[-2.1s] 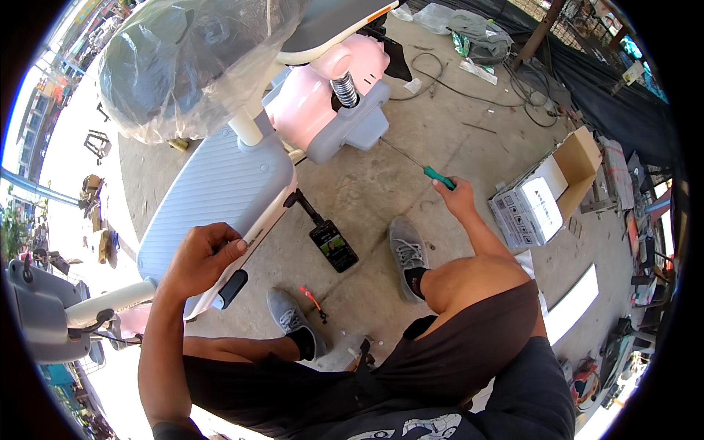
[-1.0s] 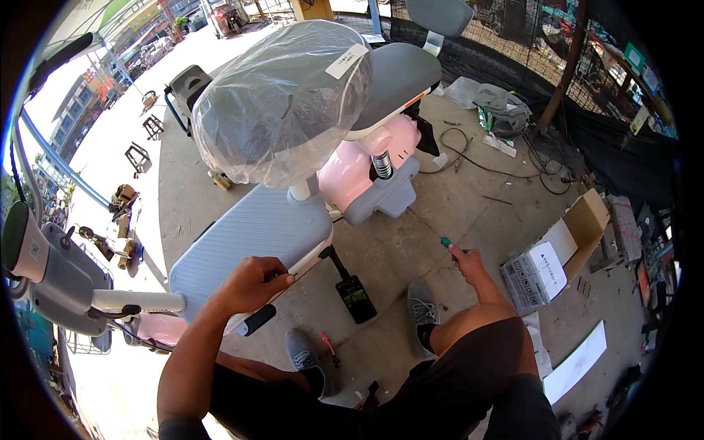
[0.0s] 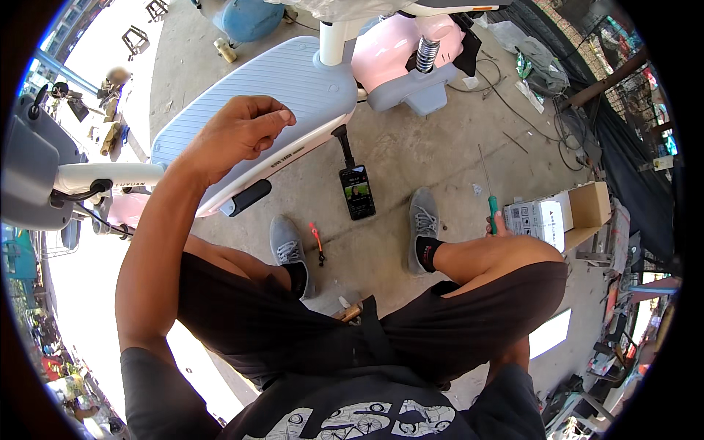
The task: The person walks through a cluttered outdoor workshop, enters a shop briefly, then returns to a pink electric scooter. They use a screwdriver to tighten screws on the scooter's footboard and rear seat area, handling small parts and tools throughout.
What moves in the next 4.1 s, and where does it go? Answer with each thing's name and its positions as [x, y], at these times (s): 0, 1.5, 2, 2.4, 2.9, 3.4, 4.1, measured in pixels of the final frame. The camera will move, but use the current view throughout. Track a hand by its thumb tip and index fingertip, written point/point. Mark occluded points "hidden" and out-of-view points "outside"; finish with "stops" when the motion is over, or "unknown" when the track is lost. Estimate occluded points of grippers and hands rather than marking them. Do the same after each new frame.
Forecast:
green screwdriver with yellow cap: [493, 201] [308, 108] [333, 104] [316, 100] [292, 108] [270, 118] [262, 131]
small silver screw: hidden [333, 132] [388, 74] [418, 46] [454, 108] [441, 116] [436, 120]
left hand: [291, 116]/[292, 127] [339, 115]/[362, 91] [339, 150]/[382, 101] [326, 140]/[364, 73] [306, 137]/[337, 85] [291, 143]/[324, 95] [283, 152]/[324, 110]
right hand: [497, 212]/[491, 225] [352, 120]/[349, 105] [359, 115]/[366, 114] [422, 58]/[421, 66] [455, 105]/[453, 105] [443, 118]/[441, 115] [439, 119]/[439, 118]

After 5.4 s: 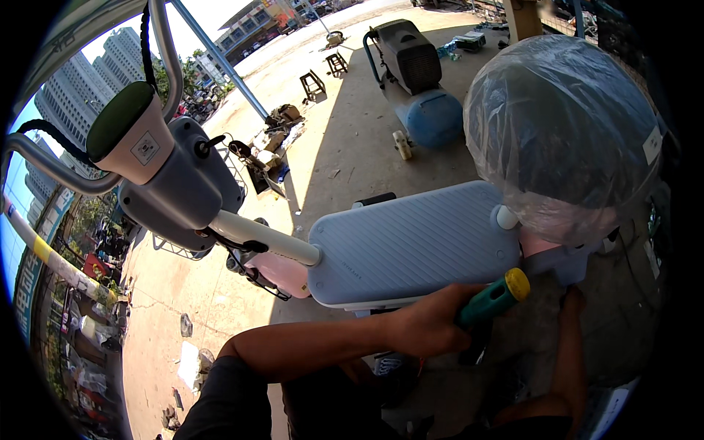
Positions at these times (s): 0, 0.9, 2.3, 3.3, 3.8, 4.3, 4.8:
green screwdriver with yellow cap: [468, 315] [453, 316] [422, 310] [427, 300] stops
left hand: [465, 345]/[495, 312] [449, 349]/[485, 321] [428, 329]/[472, 301] [433, 325]/[472, 293] stops

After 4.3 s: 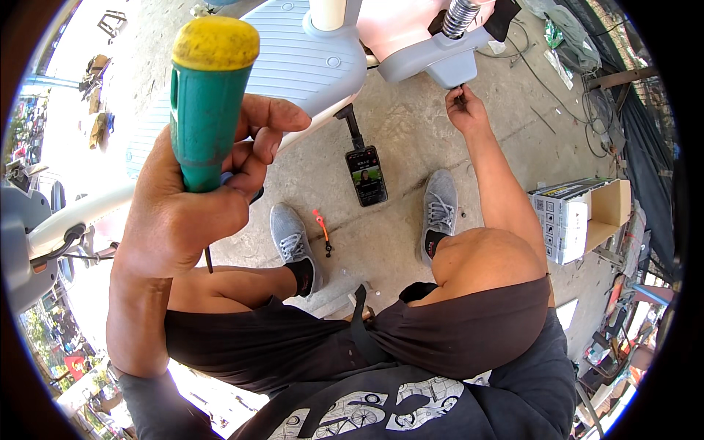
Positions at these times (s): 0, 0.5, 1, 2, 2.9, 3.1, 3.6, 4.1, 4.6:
left hand: [231, 212]/[286, 125] [237, 206]/[284, 131] [238, 209]/[289, 133] [230, 203]/[278, 131] [240, 199]/[282, 123] [237, 200]/[281, 122] [233, 204]/[280, 124] [234, 203]/[279, 127] [232, 198]/[281, 129]

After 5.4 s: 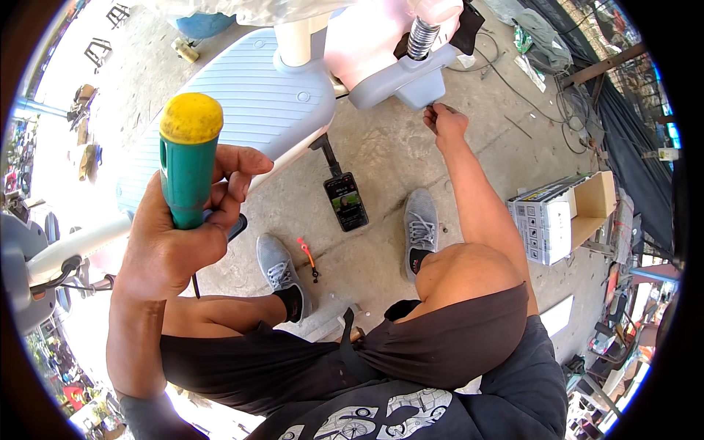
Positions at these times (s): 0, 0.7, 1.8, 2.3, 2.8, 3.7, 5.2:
green screwdriver with yellow cap: [187, 219] [189, 218] [190, 224] [202, 209] [237, 189] [333, 154] [310, 151]
left hand: [220, 237]/[250, 166] [220, 237]/[254, 170] [215, 243]/[255, 181] [231, 234]/[268, 169] [264, 219]/[297, 162] [342, 188]/[354, 160] [317, 182]/[338, 161]
right hand: [435, 104]/[432, 105] [434, 105]/[431, 105] [431, 109]/[428, 103] [435, 104]/[431, 105] [430, 104]/[427, 104] [422, 103]/[417, 106] [420, 102]/[418, 103]

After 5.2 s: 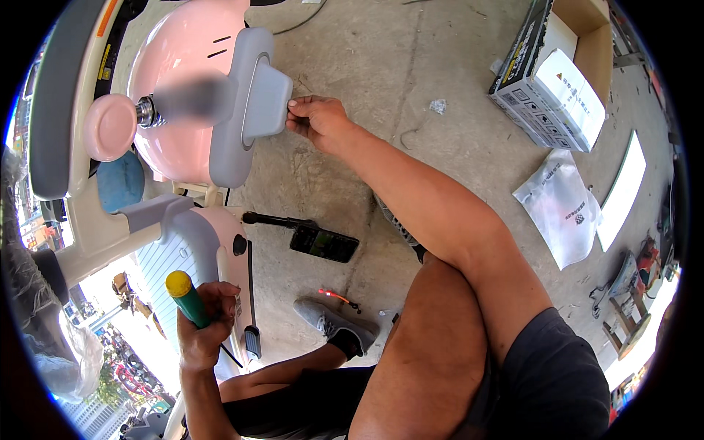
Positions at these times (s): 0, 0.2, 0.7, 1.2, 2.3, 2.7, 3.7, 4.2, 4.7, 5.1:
green screwdriver with yellow cap: [201, 320] [202, 319] [201, 321] [216, 309] [383, 151] [376, 150] stops
left hand: [226, 331]/[232, 293] [226, 330]/[232, 292] [227, 334]/[232, 294] [246, 318]/[252, 280] [316, 116]/[328, 124] [309, 111]/[320, 113] [305, 111]/[315, 108] [305, 110]/[313, 104] stops
right hand: [290, 104]/[291, 105] [290, 103]/[290, 106] [290, 101]/[289, 104] [302, 101]/[300, 112] [395, 164]/[389, 160] [386, 161]/[381, 161] [385, 161]/[384, 154] [382, 167]/[381, 165] [380, 168]/[378, 167] [381, 167]/[381, 161]

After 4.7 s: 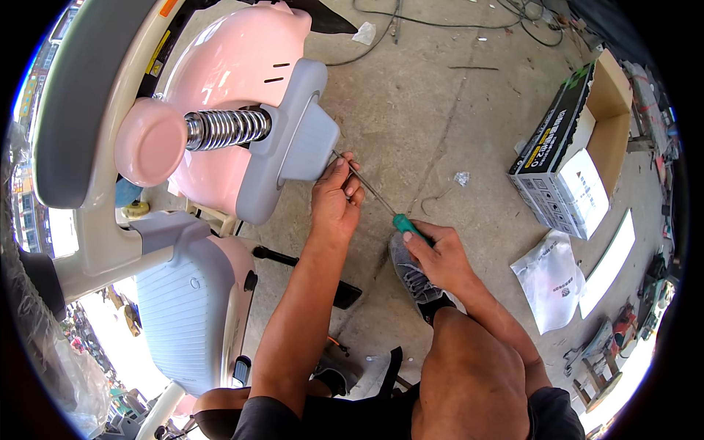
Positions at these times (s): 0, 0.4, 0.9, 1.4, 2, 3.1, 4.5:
green screwdriver with yellow cap: [400, 221] [401, 219] [402, 218] [402, 220] [400, 221] [425, 219] [436, 222]
small silver screw: [334, 152] [335, 152] [335, 153] [335, 152] [334, 154] [337, 149] [436, 267]
left hand: [341, 160]/[349, 156] [341, 159]/[348, 156] [340, 158]/[347, 156] [339, 159]/[346, 154] [338, 160]/[344, 155] [334, 156]/[336, 150] [422, 281]/[429, 263]
right hand: [408, 236]/[403, 233] [409, 236]/[407, 228] [409, 239]/[414, 221] [410, 242]/[415, 227] [408, 243]/[413, 228] [428, 239]/[433, 235] [439, 238]/[441, 249]

